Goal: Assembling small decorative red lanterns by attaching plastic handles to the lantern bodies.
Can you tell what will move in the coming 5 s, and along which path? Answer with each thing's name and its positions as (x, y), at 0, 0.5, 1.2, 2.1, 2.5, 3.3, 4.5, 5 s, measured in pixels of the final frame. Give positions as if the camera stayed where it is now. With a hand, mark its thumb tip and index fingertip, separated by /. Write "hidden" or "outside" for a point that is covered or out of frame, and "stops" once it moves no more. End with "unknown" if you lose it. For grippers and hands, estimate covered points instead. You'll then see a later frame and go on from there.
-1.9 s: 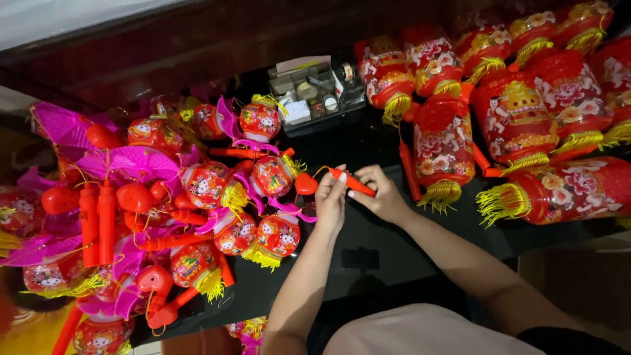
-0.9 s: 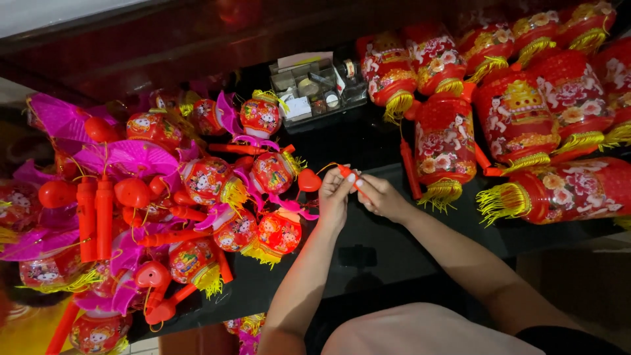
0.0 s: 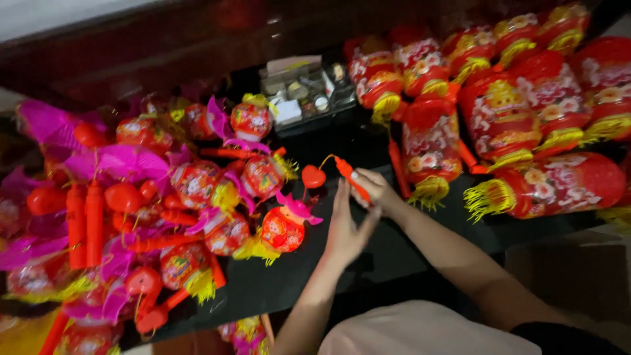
small round red lantern with magenta roof: (283, 229) (295, 215) (323, 198) (317, 193) (321, 195) (324, 187) (329, 191) (337, 212)
red plastic lantern handle: (353, 180) (356, 182) (362, 172) (358, 171) (359, 171) (358, 180) (359, 180) (364, 199)
left hand: (380, 211)/(348, 181) (314, 222)/(281, 188) (304, 183)/(320, 182) (296, 184)/(314, 177) (303, 186)/(319, 181) (309, 189)/(303, 164) (312, 196)/(315, 175) (332, 238)/(328, 194)
right hand: (353, 174)/(351, 188) (353, 176)/(343, 175) (364, 166)/(351, 175) (357, 166)/(348, 172) (360, 164)/(350, 173) (354, 171)/(345, 172) (357, 165)/(349, 181) (359, 202)/(351, 187)

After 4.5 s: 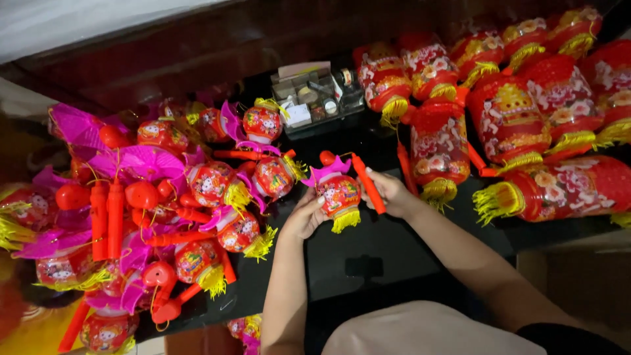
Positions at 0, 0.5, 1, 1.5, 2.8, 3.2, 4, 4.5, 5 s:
small round red lantern with magenta roof: (338, 194) (347, 220) (346, 235) (302, 224) (273, 233) stops
red plastic lantern handle: (369, 184) (373, 202) (375, 210) (365, 195) (353, 185) (357, 179) (357, 182) (357, 187) (353, 188)
left hand: (322, 199)/(325, 178) (341, 240)/(337, 197) (352, 253)/(345, 230) (304, 221)/(286, 220) (335, 176)/(336, 172) (336, 174)/(338, 169) (335, 175)/(338, 167) (333, 173)/(340, 172) (323, 169)/(335, 176)
right hand: (366, 169)/(359, 185) (367, 205)/(360, 190) (383, 229)/(369, 214) (360, 181)/(349, 193) (354, 193)/(350, 178) (366, 182)/(367, 177) (366, 184)/(367, 184) (360, 196)/(369, 197) (356, 196)/(363, 189)

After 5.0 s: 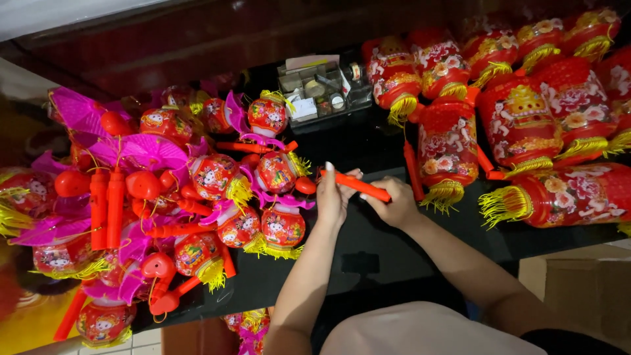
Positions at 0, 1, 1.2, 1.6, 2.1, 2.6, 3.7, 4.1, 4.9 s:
red plastic lantern handle: (359, 185) (384, 156) (351, 175) (345, 177) (361, 166) (369, 190) (362, 186) (361, 187) (355, 182)
blue and white battery: hidden (339, 187) (335, 183) (340, 178) (346, 171) (353, 164) stops
blue and white battery: hidden (345, 194) (345, 191) (345, 183) (356, 178) (368, 172) stops
left hand: (329, 164)/(341, 172) (331, 166)/(346, 166) (325, 165)/(338, 162) (326, 167)/(335, 164) (346, 170)/(346, 162) (348, 169)/(345, 172) (343, 173)/(340, 161) stops
right hand: (362, 193)/(369, 187) (378, 147)/(379, 147) (341, 189)/(346, 173) (343, 191)/(350, 177) (357, 170)/(364, 156) (366, 200)/(362, 192) (368, 192)/(370, 190) (366, 198)/(368, 188) (367, 189)/(374, 210)

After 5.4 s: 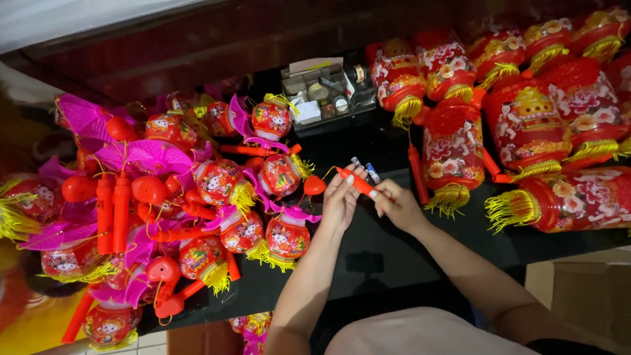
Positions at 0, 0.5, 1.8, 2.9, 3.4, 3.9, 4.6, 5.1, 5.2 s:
small round red lantern with magenta roof: (288, 238) (288, 238) (288, 238) (306, 229) (359, 231) (343, 223) (360, 237) (316, 254) (300, 271)
red plastic lantern handle: (361, 184) (359, 184) (362, 187) (384, 201) (426, 189) (386, 204) (383, 210) (361, 231) (330, 241)
left hand: (353, 179)/(352, 165) (349, 177)/(350, 164) (356, 181)/(354, 167) (384, 267)/(375, 212) (358, 267)/(346, 194) (326, 215)/(344, 211) (363, 258)/(358, 236) (341, 291)/(302, 247) (314, 300)/(273, 262)
right hand: (373, 194)/(373, 194) (370, 194)/(367, 198) (370, 186)/(374, 209) (391, 204)/(377, 207) (434, 188)/(406, 193) (390, 200)/(377, 206) (388, 235)/(381, 212) (355, 246)/(355, 239) (334, 255)/(325, 242)

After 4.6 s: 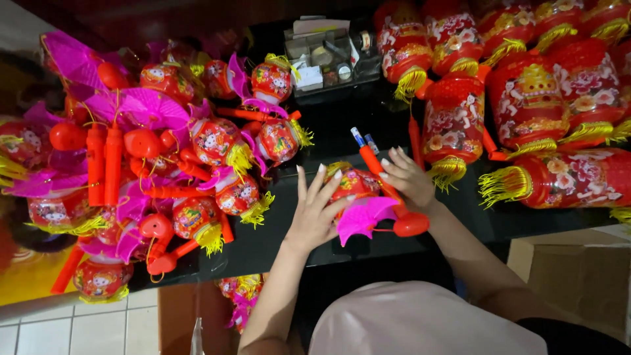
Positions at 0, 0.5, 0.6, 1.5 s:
small round red lantern with magenta roof: (357, 197) (313, 212) (296, 230) (233, 298)
red plastic lantern handle: (381, 176) (357, 195) (326, 203) hidden
left hand: (358, 219)/(356, 195) (335, 249)/(299, 205) (307, 258)/(268, 221) (240, 309)/(241, 299)
right hand: (383, 200)/(378, 177) (350, 209)/(351, 203) (329, 217)/(320, 205) (254, 304)/(246, 289)

